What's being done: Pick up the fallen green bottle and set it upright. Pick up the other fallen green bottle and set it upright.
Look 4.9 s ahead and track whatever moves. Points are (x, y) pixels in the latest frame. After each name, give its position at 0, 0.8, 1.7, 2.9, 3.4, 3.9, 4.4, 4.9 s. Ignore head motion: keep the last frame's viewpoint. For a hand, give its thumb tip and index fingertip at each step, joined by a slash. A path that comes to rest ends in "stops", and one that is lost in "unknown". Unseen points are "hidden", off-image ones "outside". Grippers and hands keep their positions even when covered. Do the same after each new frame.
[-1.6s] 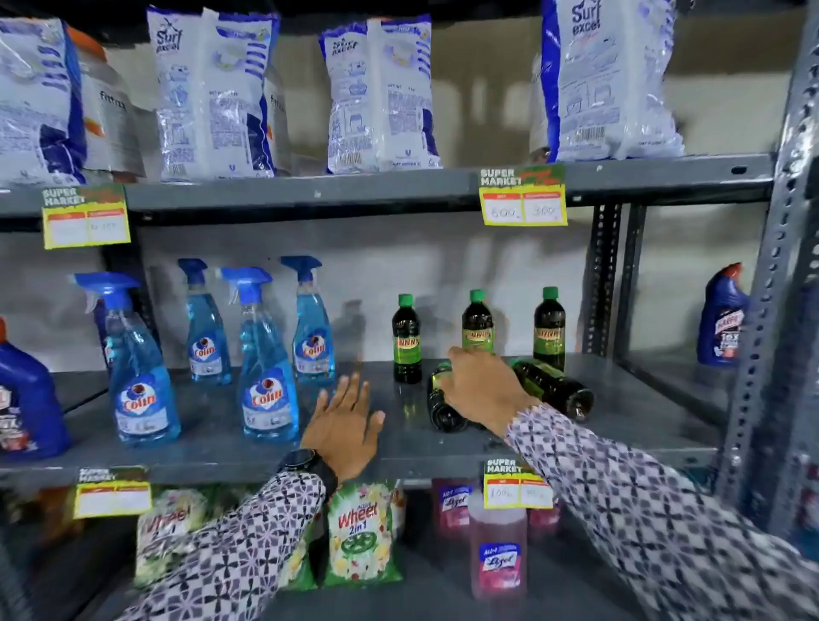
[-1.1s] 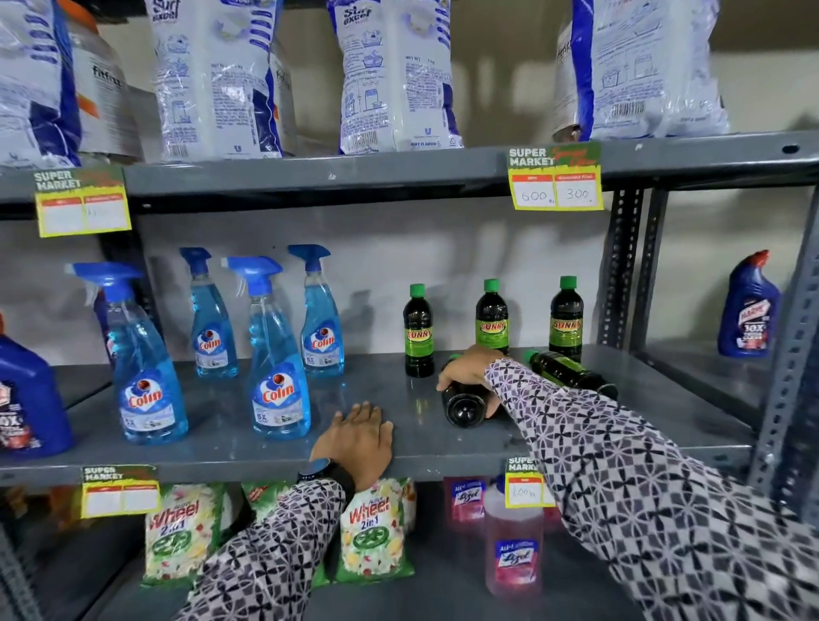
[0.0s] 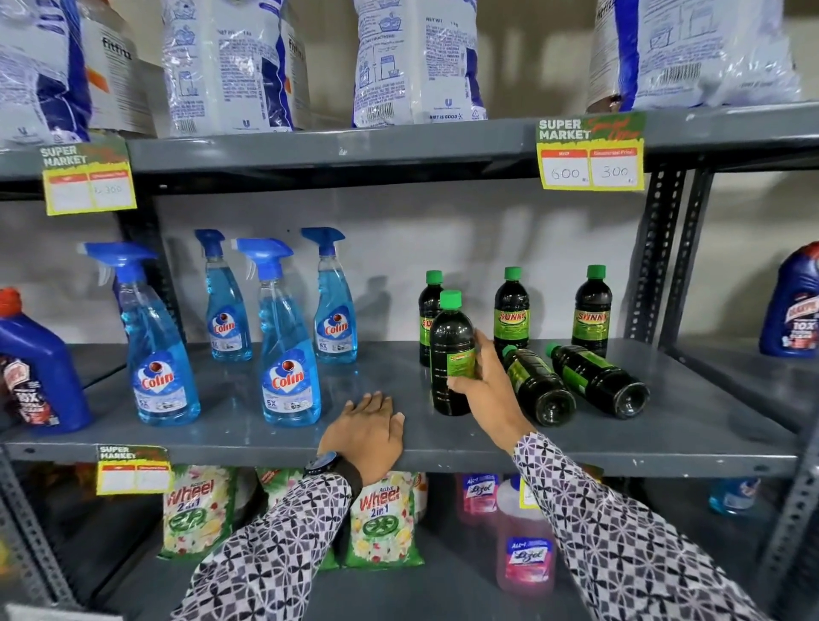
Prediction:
dark Sunny bottle with green cap and label: (452, 360) (453, 359) (458, 380) stops
dark Sunny bottle with green cap and label: (536, 384) (536, 384) (536, 384) (530, 387) (526, 357) (524, 358) (528, 358) (532, 363)
left hand: (397, 414)/(388, 396) (397, 415)/(388, 396) (396, 415)/(388, 397) (422, 411)/(415, 395) stops
right hand: (447, 387)/(468, 331) (435, 385)/(462, 338) (442, 416)/(470, 365) (506, 382)/(530, 382) (496, 378)/(543, 354) (522, 393)/(533, 346) (509, 390)/(539, 345) (514, 393)/(539, 356)

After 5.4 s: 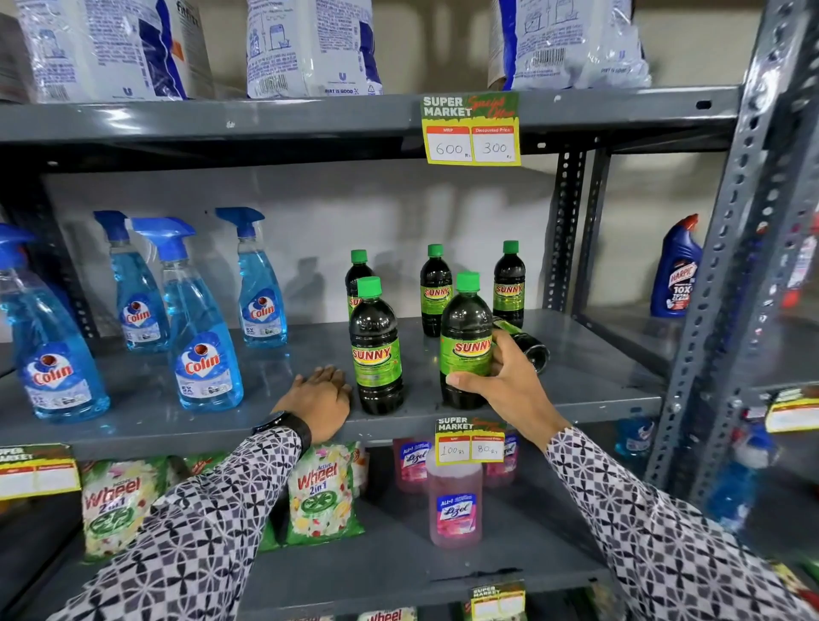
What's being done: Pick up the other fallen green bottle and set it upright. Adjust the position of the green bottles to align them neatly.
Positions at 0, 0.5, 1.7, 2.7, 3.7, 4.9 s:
dark Sunny bottle with green cap and label: (376, 352) (376, 352) (376, 352) (376, 352) (376, 352) (349, 355)
dark Sunny bottle with green cap and label: (525, 346) (525, 346) (516, 321) (520, 323) (538, 340) (538, 340)
left hand: (345, 386)/(341, 369) (346, 387)/(343, 367) (347, 385)/(346, 370) (345, 386)/(344, 369) (336, 391)/(344, 360) (340, 405)/(328, 359)
right hand: (449, 383)/(469, 338) (514, 303)/(530, 325) (489, 340)/(535, 323) (500, 353)/(530, 318) (479, 387)/(477, 379) (364, 398)/(372, 352)

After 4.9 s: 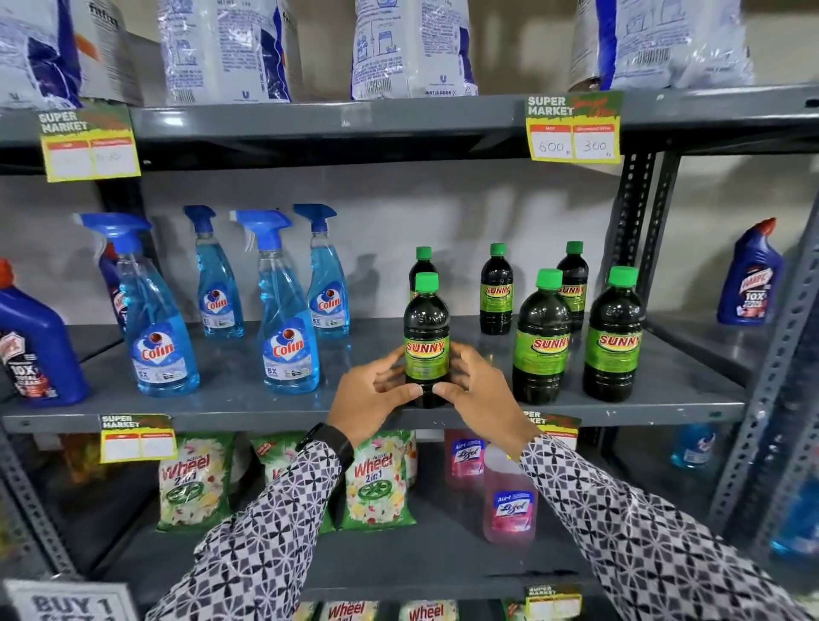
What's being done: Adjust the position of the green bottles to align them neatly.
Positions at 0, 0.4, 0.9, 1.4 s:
left hand: (420, 393)/(405, 349) (416, 377)/(415, 358) (532, 384)/(520, 332) (523, 363)/(508, 336)
right hand: (439, 388)/(446, 344) (535, 380)/(535, 354) (552, 387)/(558, 345) (590, 386)/(589, 360)

